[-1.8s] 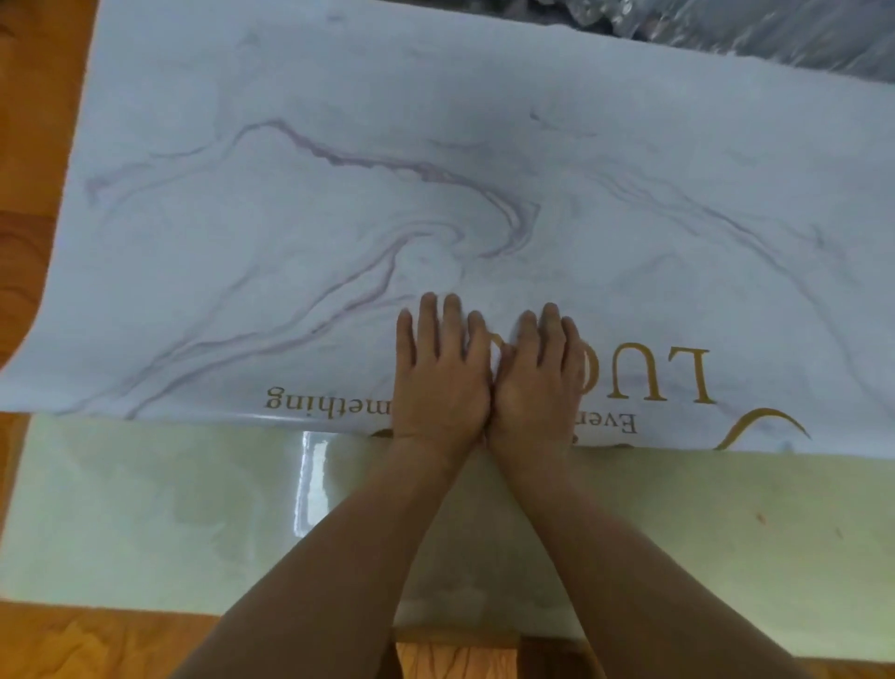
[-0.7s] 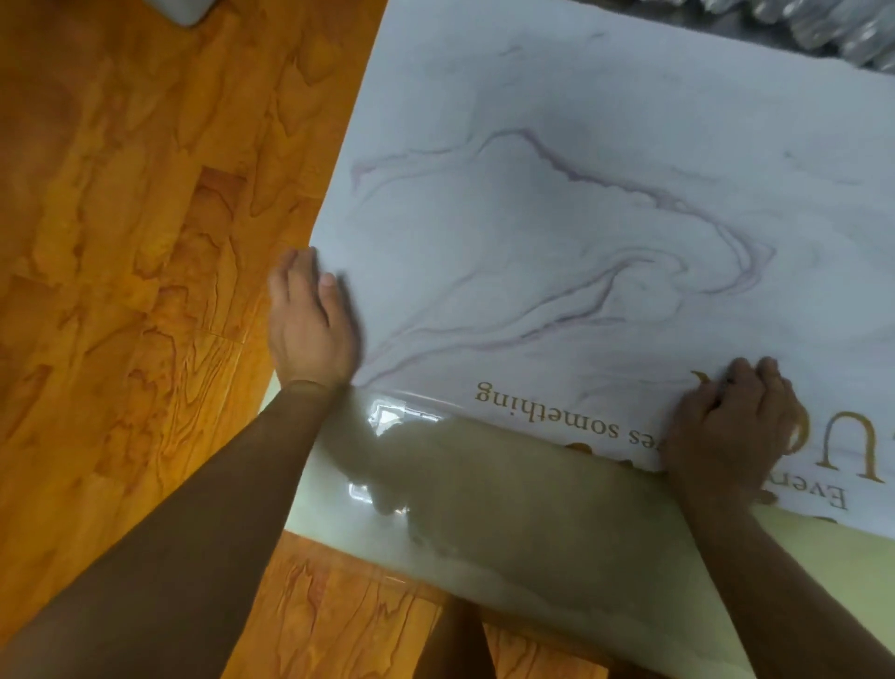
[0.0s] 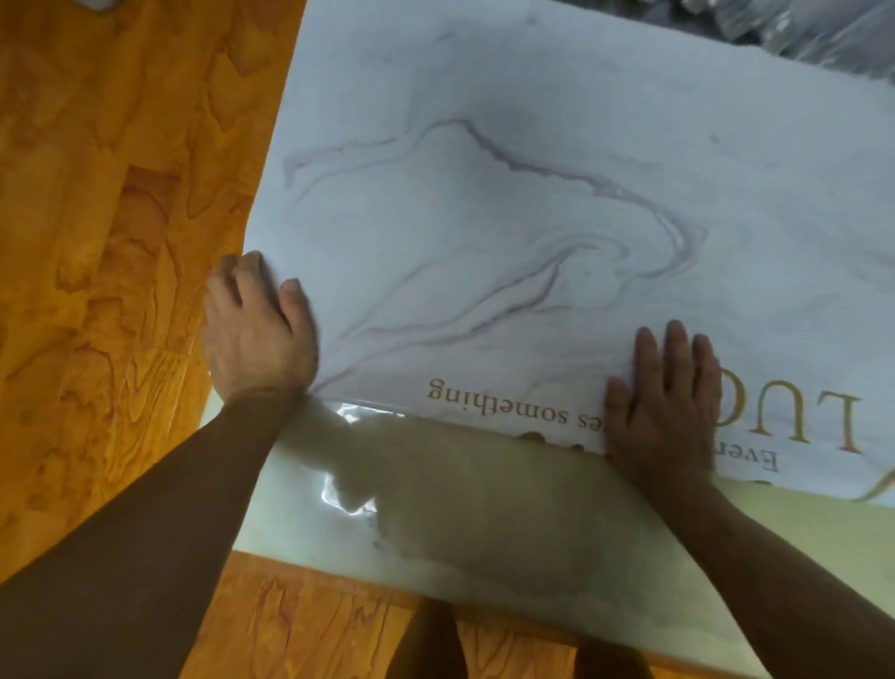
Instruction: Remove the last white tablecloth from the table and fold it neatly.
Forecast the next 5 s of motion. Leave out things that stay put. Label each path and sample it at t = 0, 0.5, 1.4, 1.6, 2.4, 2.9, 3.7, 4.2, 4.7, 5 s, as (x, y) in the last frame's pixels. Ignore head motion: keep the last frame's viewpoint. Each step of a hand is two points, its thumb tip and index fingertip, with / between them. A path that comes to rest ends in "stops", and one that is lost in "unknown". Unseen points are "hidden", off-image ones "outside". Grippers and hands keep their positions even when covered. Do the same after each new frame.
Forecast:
white marble-patterned tablecloth with gold lettering: (594, 245) (671, 259) (856, 284) (869, 294) (852, 281) (743, 254) (472, 217) (482, 220) (482, 219) (488, 224)
left hand: (286, 283)/(252, 258) (610, 379)/(587, 343) outside outside outside/(892, 429) (462, 348)/(475, 337) (273, 312)/(286, 326) (255, 324)/(263, 321) (238, 320)/(243, 315) (237, 296)/(223, 295)
right hand: (622, 379)/(655, 339) (630, 376)/(646, 335) outside outside outside outside (319, 370)/(303, 359) (612, 339)/(655, 317) (661, 355)/(710, 339) (660, 361)/(663, 361)

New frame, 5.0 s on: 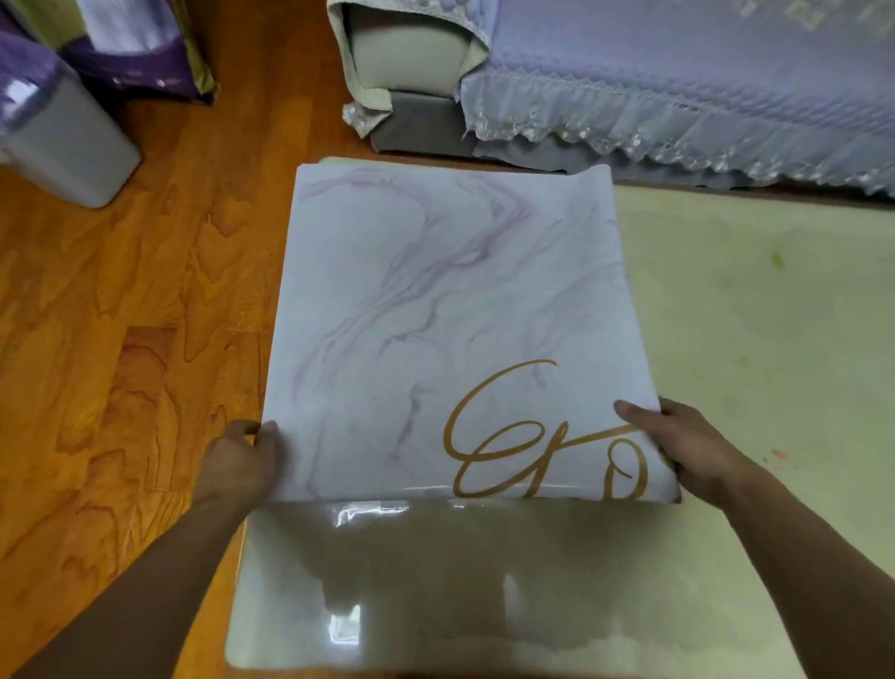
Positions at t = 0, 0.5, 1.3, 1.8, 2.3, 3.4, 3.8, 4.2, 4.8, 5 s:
white marble-patterned tablecloth with gold lettering: (459, 333) (478, 339) (671, 403) (662, 402) (634, 399) (607, 396) (613, 390) (608, 390) stops
left hand: (265, 428)/(250, 429) (306, 441)/(287, 447) (480, 540)/(449, 562) (497, 535)/(497, 526) (500, 523)/(489, 502) (469, 513)/(466, 516) (463, 501)/(458, 509) stops
right hand: (612, 412)/(617, 410) (637, 423)/(651, 415) (703, 482)/(714, 440) (664, 463)/(674, 433) (495, 380)/(465, 384) (487, 288)/(466, 260) (499, 267)/(500, 234) (499, 236)/(497, 224) (505, 224)/(512, 232) (506, 223)/(512, 226)

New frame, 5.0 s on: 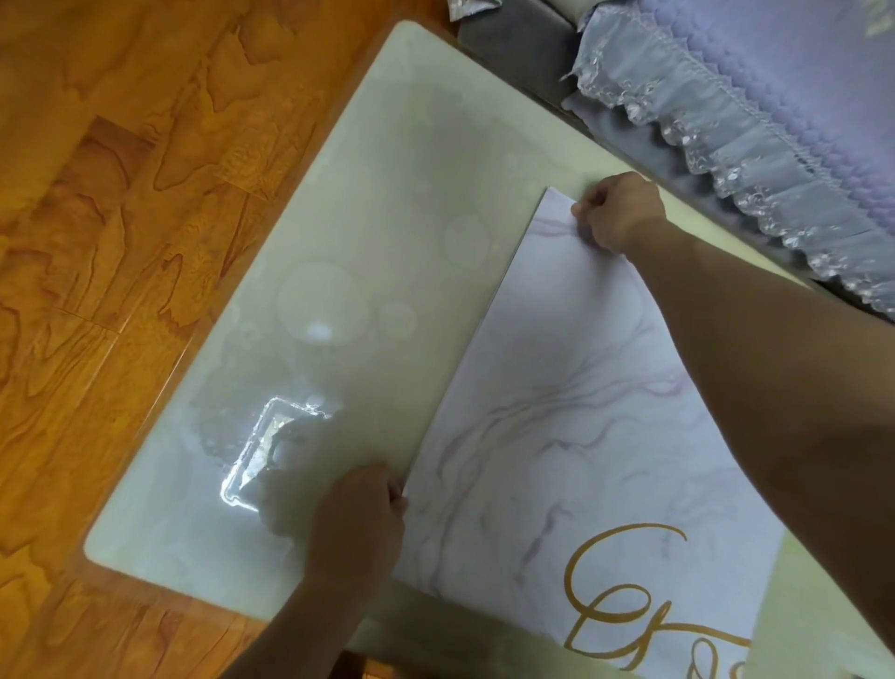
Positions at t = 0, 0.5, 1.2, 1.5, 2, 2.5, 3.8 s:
white marble-patterned tablecloth with gold lettering: (608, 434) (608, 435) (624, 419) (629, 437) (626, 447) stops
left hand: (404, 489)/(396, 498) (410, 483)/(396, 492) (399, 487)/(392, 488) (403, 499)/(394, 502) (488, 547)/(492, 509) (504, 555)/(496, 496) (642, 611)/(657, 560)
right hand: (579, 206)/(583, 212) (585, 206)/(587, 211) (501, 431)/(513, 396) (449, 534)/(469, 481) (449, 535)/(479, 478) (697, 625)/(722, 585) (779, 399)/(812, 370)

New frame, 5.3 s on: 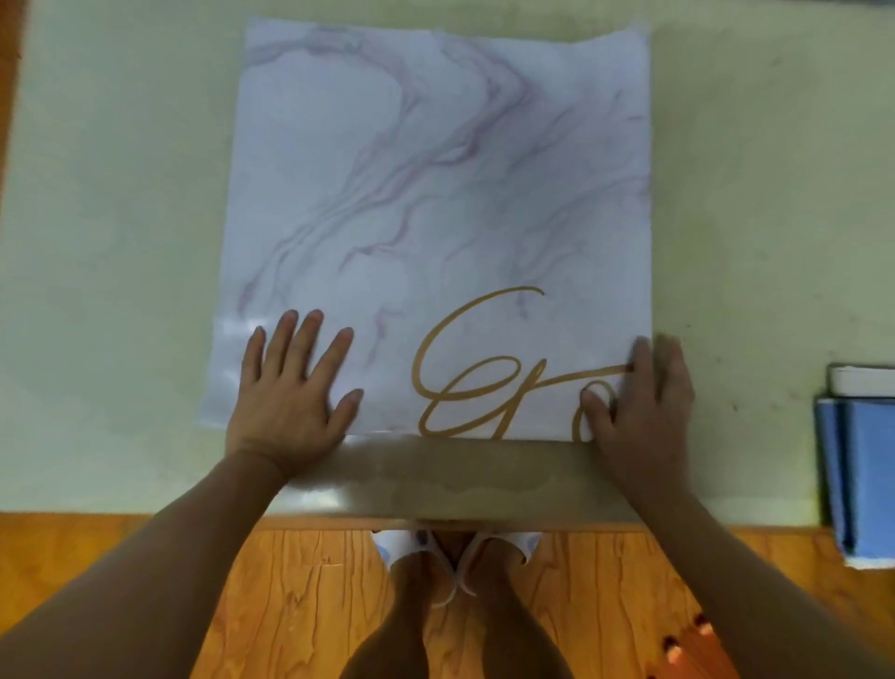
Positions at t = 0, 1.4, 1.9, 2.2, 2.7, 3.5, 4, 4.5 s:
white marble-patterned tablecloth with gold lettering: (436, 235) (302, 223) (273, 230) (265, 240) (302, 238) (312, 222) (337, 233) (328, 194)
left hand: (351, 389)/(338, 329) (228, 376)/(256, 364) (207, 395)/(224, 380) (199, 429)/(212, 406) (205, 380)/(200, 361) (221, 348)/(197, 336) (249, 121)/(219, 134) (257, 120)/(249, 94)
right hand: (596, 386)/(643, 343) (298, 380)/(293, 322) (245, 429)/(265, 367) (268, 321)/(292, 273) (298, 84)/(303, 56) (326, 25)/(360, 21) (305, 56)/(320, 20) (342, 44)/(332, 22)

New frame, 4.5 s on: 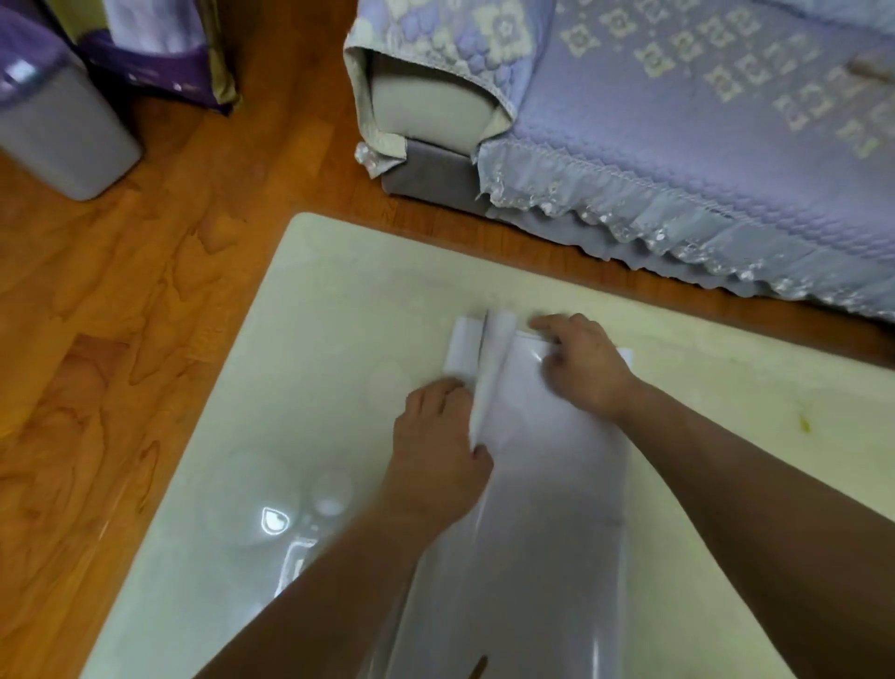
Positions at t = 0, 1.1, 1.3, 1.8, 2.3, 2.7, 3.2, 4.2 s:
white marble-patterned tablecloth with gold lettering: (524, 525) (527, 503) (530, 508) (526, 506) (524, 506) (518, 513) (514, 556) (513, 538)
left hand: (478, 449)/(466, 408) (440, 397)/(439, 388) (444, 391)/(446, 381) (437, 387)/(436, 386) (464, 398)/(475, 353) (489, 405)/(467, 346) (488, 402)/(471, 343) (462, 588)/(492, 523)
right hand: (548, 361)/(534, 331) (521, 345)/(528, 340) (534, 342)/(530, 337) (531, 341)/(532, 338) (535, 341)/(531, 337) (598, 395)/(627, 361) (537, 522)/(554, 464) (584, 574)/(593, 512)

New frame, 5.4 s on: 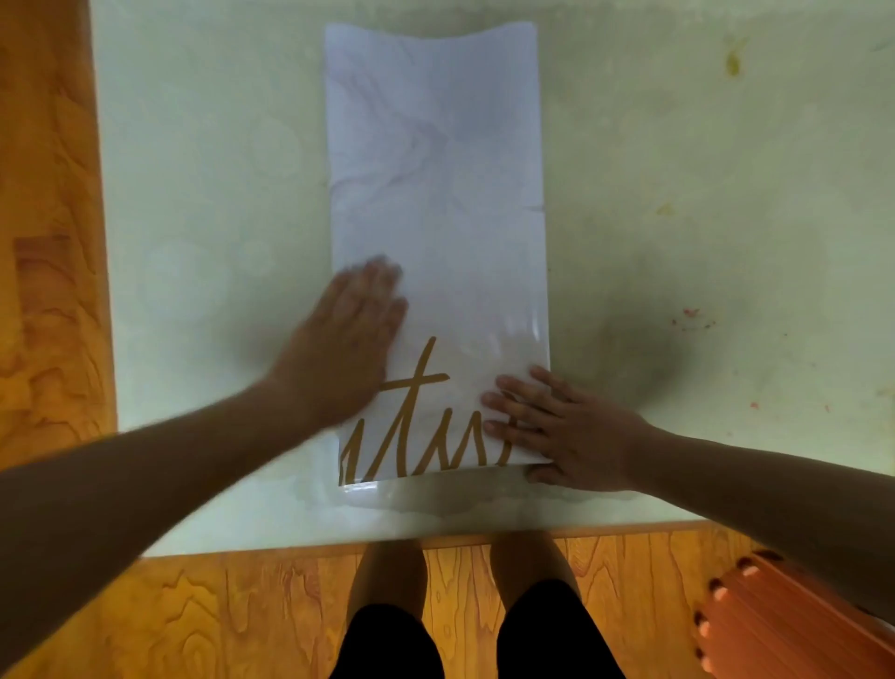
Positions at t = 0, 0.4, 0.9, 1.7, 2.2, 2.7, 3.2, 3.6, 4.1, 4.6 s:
white marble-patterned tablecloth with gold lettering: (439, 252) (438, 253) (437, 255) (444, 180) (440, 183) (440, 274) (440, 271) (433, 138) (437, 160) (451, 319)
left hand: (397, 343)/(411, 292) (418, 449)/(439, 399) (403, 393)/(428, 366) (386, 245)/(376, 250) (373, 245)/(366, 249) (347, 366)/(379, 302) (353, 313)/(374, 273) (333, 182)/(336, 195) (314, 200)/(321, 217) (355, 341)/(340, 336)
right hand: (527, 470)/(490, 413) (534, 468)/(494, 416) (508, 453)/(484, 426) (564, 190)/(529, 201) (522, 287)/(512, 252) (537, 293)/(507, 272) (539, 291)/(515, 265) (538, 186)/(545, 209) (562, 196)/(562, 218) (550, 315)/(569, 292)

